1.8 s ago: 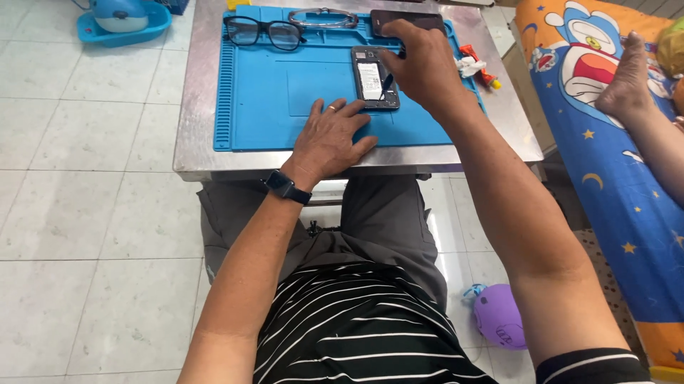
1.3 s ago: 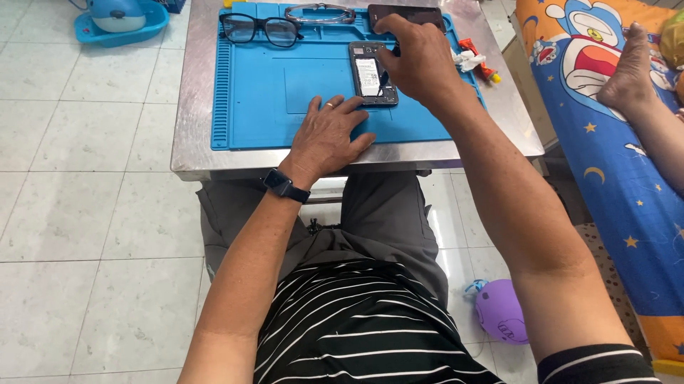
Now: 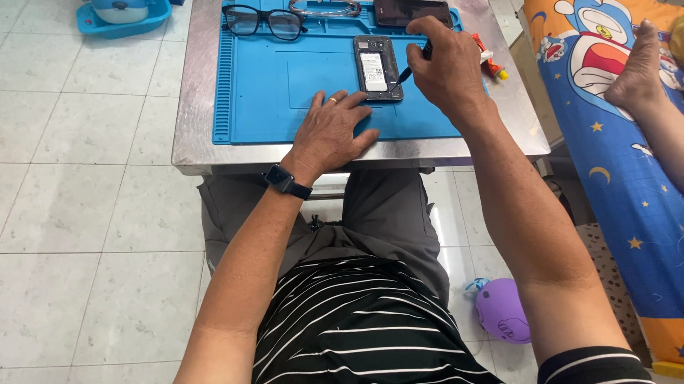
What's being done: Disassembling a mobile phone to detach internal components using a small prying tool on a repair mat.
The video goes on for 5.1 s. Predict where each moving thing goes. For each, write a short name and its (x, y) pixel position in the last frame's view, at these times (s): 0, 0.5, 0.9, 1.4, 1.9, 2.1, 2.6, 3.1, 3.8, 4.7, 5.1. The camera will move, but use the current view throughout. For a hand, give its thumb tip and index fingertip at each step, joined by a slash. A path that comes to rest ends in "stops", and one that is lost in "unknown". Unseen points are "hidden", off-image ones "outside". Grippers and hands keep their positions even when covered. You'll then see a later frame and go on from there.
right hand: (414, 44)/(412, 30) (404, 52)/(399, 17) (399, 38)/(404, 31) (406, 42)/(404, 22) (409, 50)/(400, 23) (402, 48)/(398, 24) (402, 36)/(405, 25) (408, 41)/(408, 24) (407, 47)/(401, 25) (406, 42)/(385, 10) (402, 53)/(386, 22)

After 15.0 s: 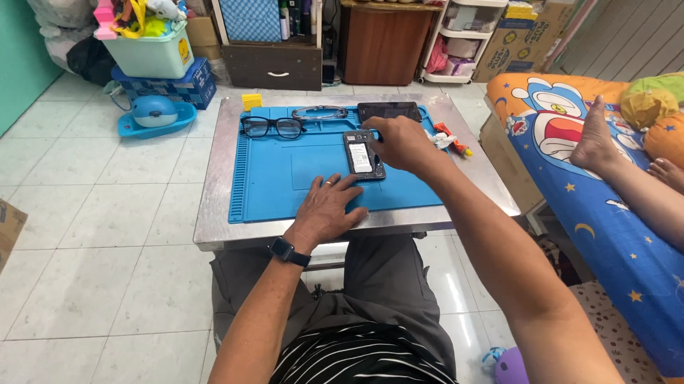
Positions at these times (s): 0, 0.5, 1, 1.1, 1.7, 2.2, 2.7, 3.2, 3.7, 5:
left hand: (369, 209)/(364, 192) (369, 209)/(364, 193) (368, 211)/(364, 193) (368, 211)/(363, 193) (372, 209)/(364, 193) (372, 210)/(364, 194) (367, 211)/(364, 195) (360, 172)/(357, 155) (396, 130)/(396, 123) (415, 131)/(414, 117)
right hand: (373, 138)/(364, 124) (375, 134)/(372, 126) (377, 139)/(365, 123) (377, 137)/(369, 126) (383, 139)/(369, 120) (380, 144)/(364, 130) (379, 143)/(369, 120) (389, 144)/(377, 117) (393, 155)/(392, 147) (375, 172)/(382, 171)

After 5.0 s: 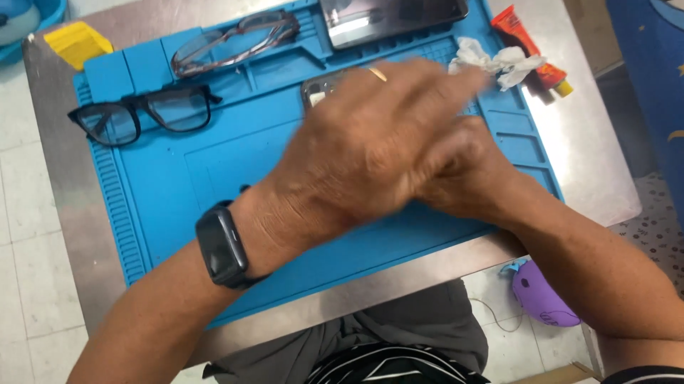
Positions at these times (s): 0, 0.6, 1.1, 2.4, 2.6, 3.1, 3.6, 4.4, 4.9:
small black screwdriver: hidden (331, 93) (304, 58) hidden hidden (318, 56) (309, 48) hidden hidden
left hand: (470, 131)/(471, 91) (334, 118)/(331, 99) (306, 50)/(300, 44) (340, 29)/(312, 9) (332, 54)/(331, 24) (343, 19)/(291, 17) (325, 8)/outside (311, 53)/(341, 38) (322, 51)/(339, 32)
right hand: (373, 188)/(386, 180) (390, 66)/(382, 63) (360, 92)/(355, 61) (363, 91)/(354, 67) (362, 89)/(354, 64) (367, 78)/(354, 68) (384, 64)/(364, 63) (373, 79)/(360, 68) (370, 80)/(359, 68)

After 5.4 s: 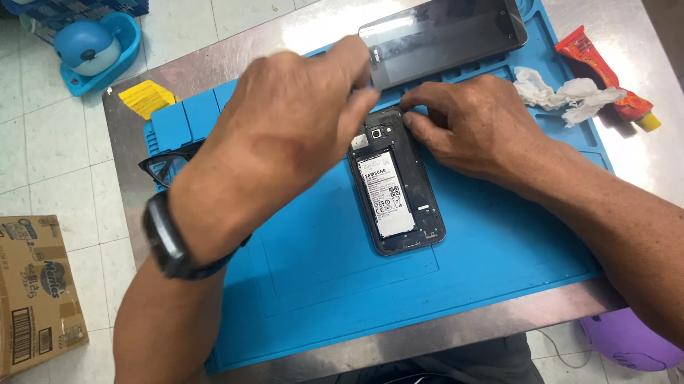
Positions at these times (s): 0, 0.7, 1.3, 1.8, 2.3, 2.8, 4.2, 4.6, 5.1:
small black screwdriver: hidden hidden hidden (354, 103) (357, 117) (362, 117) (363, 116) (363, 111) hidden
left hand: (368, 95)/(349, 79) (365, 109)/(361, 72) (376, 89)/(362, 67) (372, 68)/(344, 45) (362, 81)/(359, 59) (371, 76)/(359, 62) (384, 69)/(335, 81) (379, 76)/(355, 59) (360, 86)/(372, 71)

